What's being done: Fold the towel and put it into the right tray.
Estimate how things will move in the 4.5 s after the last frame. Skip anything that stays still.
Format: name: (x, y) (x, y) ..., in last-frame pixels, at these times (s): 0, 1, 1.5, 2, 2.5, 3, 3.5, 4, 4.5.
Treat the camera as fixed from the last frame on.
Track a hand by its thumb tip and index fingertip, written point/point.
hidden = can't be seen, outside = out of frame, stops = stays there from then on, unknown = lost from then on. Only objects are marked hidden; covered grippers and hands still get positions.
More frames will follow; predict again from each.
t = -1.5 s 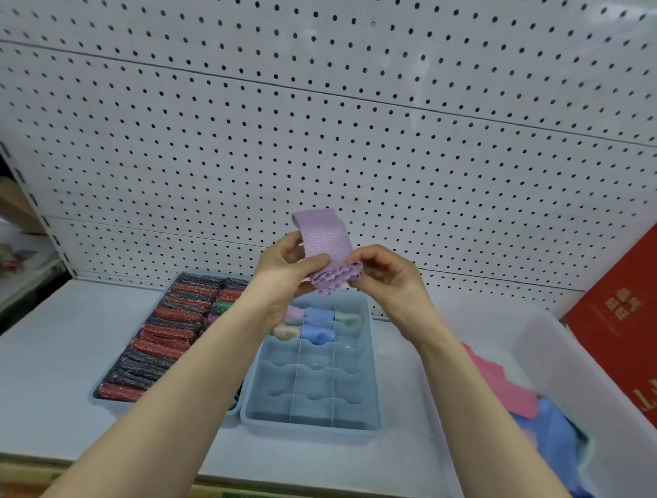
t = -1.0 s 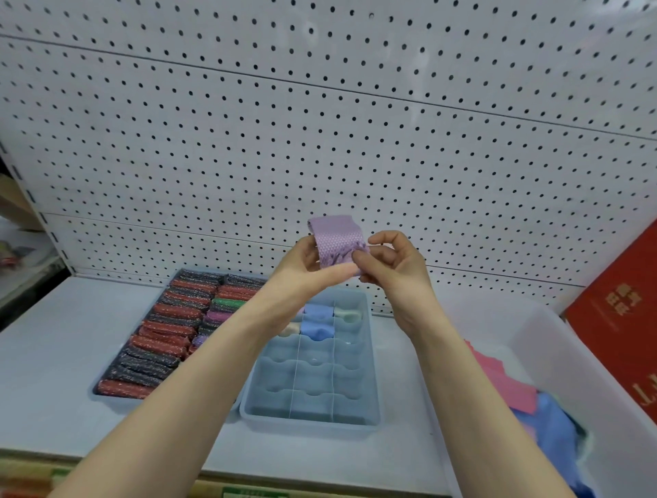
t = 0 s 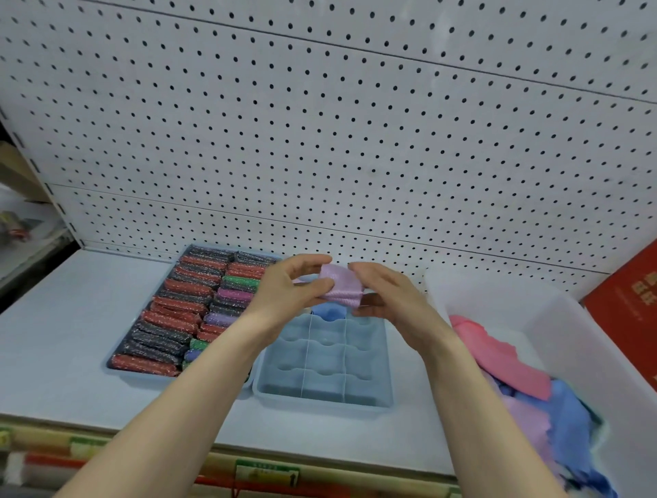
mauve towel: (342, 284) (355, 311) (363, 315) stops
bright pink towel: (499, 358) (499, 358) (499, 358) (463, 329) (485, 294) (354, 268) (352, 277) (362, 257) (343, 286)
left hand: (329, 283)/(330, 260) (323, 311)/(337, 306) (326, 306)/(341, 297) (406, 298)/(419, 286) (448, 271)/(451, 235) (366, 221)/(396, 222) (322, 243)/(319, 243) (284, 224)/(287, 222) (353, 227)/(362, 223)
right hand: (355, 274)/(344, 271) (370, 343)/(368, 326) (382, 294)/(373, 287) (497, 323)/(489, 323) (490, 230)/(473, 243) (387, 241)/(380, 247) (422, 182)/(419, 192) (426, 212)/(423, 210) (363, 236)/(366, 230)

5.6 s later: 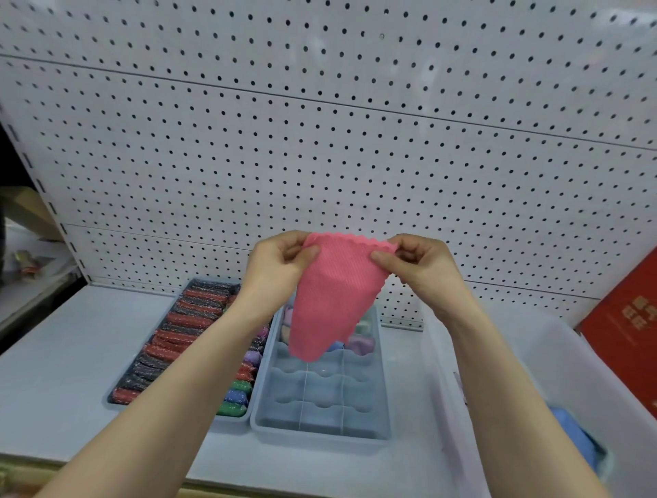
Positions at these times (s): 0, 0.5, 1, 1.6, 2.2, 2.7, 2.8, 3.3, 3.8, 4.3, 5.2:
bright pink towel: (334, 291) (325, 300) (336, 310) (332, 304) (331, 281) (347, 312) (349, 306) (346, 281) (332, 255) (338, 254) (315, 322)
left hand: (316, 249)/(326, 241) (320, 238)/(332, 245) (318, 249)/(326, 246) (344, 231)/(352, 230) (323, 225)/(330, 209) (332, 288)/(333, 276) (332, 284)/(335, 269) (318, 246)/(339, 242) (322, 260)/(321, 246) (325, 266)/(335, 254) (308, 322)/(309, 302)
right hand: (374, 254)/(377, 259) (368, 267)/(372, 265) (370, 261)/(373, 264) (352, 231)/(350, 243) (343, 286)/(337, 263) (353, 278)/(348, 277) (357, 279)/(349, 269) (354, 271)/(343, 267) (354, 285)/(345, 254) (346, 264)/(357, 260) (336, 302)/(322, 302)

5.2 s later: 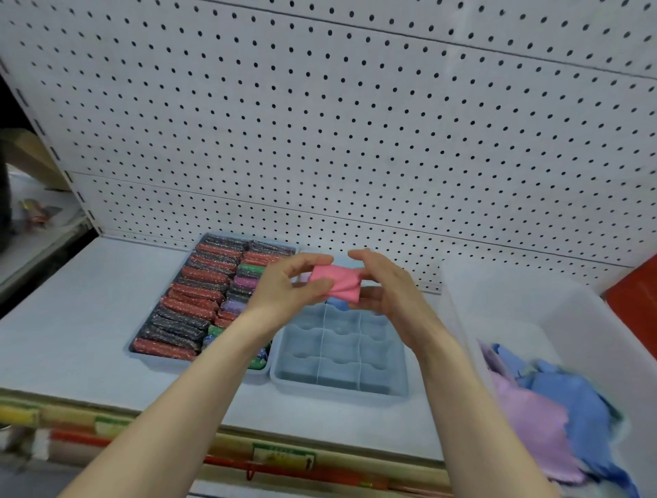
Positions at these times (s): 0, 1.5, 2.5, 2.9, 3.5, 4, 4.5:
bright pink towel: (336, 282) (307, 320) stops
lilac-pink towel: (536, 426) (536, 426) (561, 289) (483, 253) (440, 251) (396, 244) (347, 242)
left hand: (330, 282)/(332, 261) (278, 324)/(285, 314) (495, 239)/(509, 282) (478, 250)/(476, 211) (412, 209)/(417, 194) (382, 185)/(384, 188) (344, 191)/(340, 189)
right hand: (360, 262)/(345, 262) (333, 307)/(331, 296) (571, 298)/(581, 301) (503, 237)/(495, 231) (450, 171)/(447, 172) (469, 160)/(467, 158) (439, 204)/(447, 181)

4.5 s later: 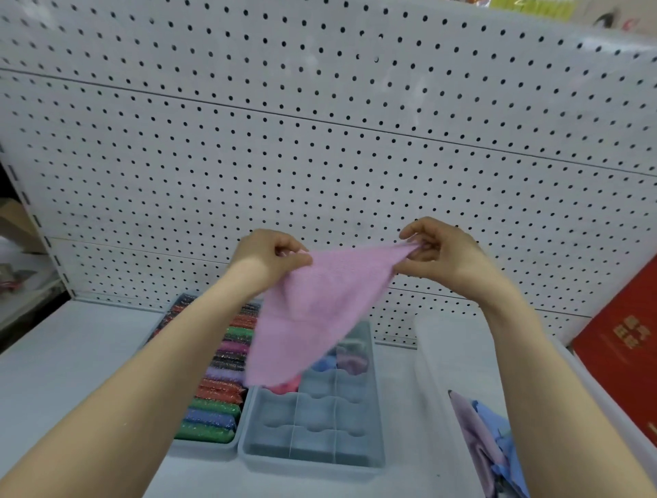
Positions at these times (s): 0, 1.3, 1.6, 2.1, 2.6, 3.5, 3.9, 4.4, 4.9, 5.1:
lilac-pink towel: (313, 306) (309, 316) (331, 327) (325, 292) (338, 330) (346, 307) (331, 301) (341, 316) (328, 293) (326, 284)
left hand: (312, 256)/(308, 254) (331, 239)/(344, 230) (342, 236)/(332, 239) (296, 198)/(287, 203) (291, 250)/(305, 243) (317, 266)/(320, 244) (311, 248)/(321, 237) (325, 241)/(322, 266) (331, 242)/(346, 235) (323, 225)/(335, 215)
right hand: (398, 267)/(403, 247) (335, 252)/(333, 265) (348, 249)/(342, 247) (373, 281)/(371, 276) (349, 293)/(340, 293) (363, 249)/(371, 245) (365, 265)/(373, 248) (365, 243)/(374, 253) (363, 223)/(352, 235) (346, 274)/(335, 267)

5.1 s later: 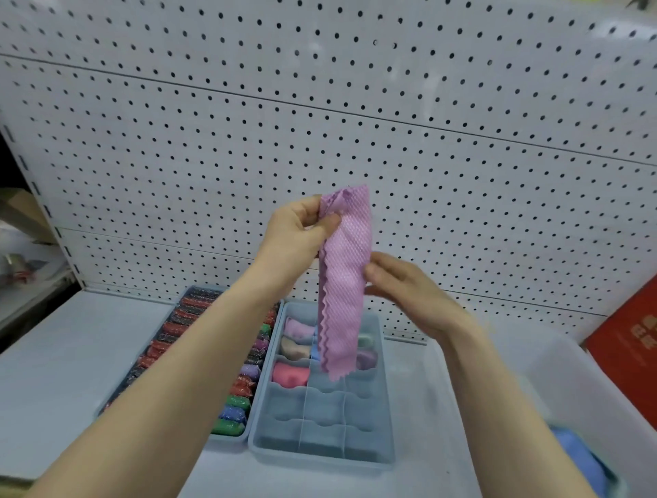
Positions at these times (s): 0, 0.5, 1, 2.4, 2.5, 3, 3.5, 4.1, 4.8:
lilac-pink towel: (344, 279) (353, 310) (344, 278) (346, 302) (347, 303) (352, 306) (346, 317) (337, 329) (339, 367)
left hand: (338, 218)/(351, 208) (339, 289)/(342, 277) (317, 246)/(340, 246) (319, 269)/(338, 277) (331, 269)/(340, 278) (346, 292)/(342, 273) (323, 276)/(338, 269) (318, 321)/(331, 304) (289, 373)/(306, 352)
right hand: (361, 269)/(348, 262) (361, 283)/(354, 273) (365, 268)/(359, 240) (351, 279)/(359, 287) (359, 275)/(360, 287) (366, 277)/(368, 281) (361, 296)/(357, 294) (345, 322)/(334, 306) (351, 377)/(343, 365)

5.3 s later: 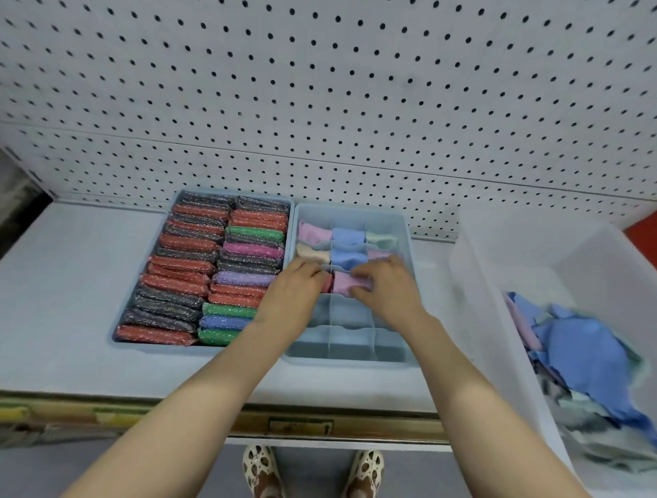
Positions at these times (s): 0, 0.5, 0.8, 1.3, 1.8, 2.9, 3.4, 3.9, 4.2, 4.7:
light blue towel: (589, 356) (589, 356) (578, 331) (651, 299) (565, 207) (424, 180) (467, 222) (460, 212) (454, 198) (442, 199)
left hand: (303, 300)/(319, 282) (371, 273)/(381, 261) (482, 270)/(497, 256) (623, 240)/(634, 227) (503, 112)/(484, 120) (440, 169)/(469, 147) (424, 142)/(432, 133) (469, 104)/(425, 168) (453, 128)/(496, 99) (438, 181)/(434, 164)
right hand: (353, 288)/(354, 283) (509, 264)/(504, 257) (578, 343)/(573, 336) (651, 226)/(636, 222) (610, 149)/(609, 156) (456, 133)/(439, 146) (509, 140)/(501, 129) (489, 117)/(485, 143) (514, 96)/(490, 112) (449, 187)/(436, 171)

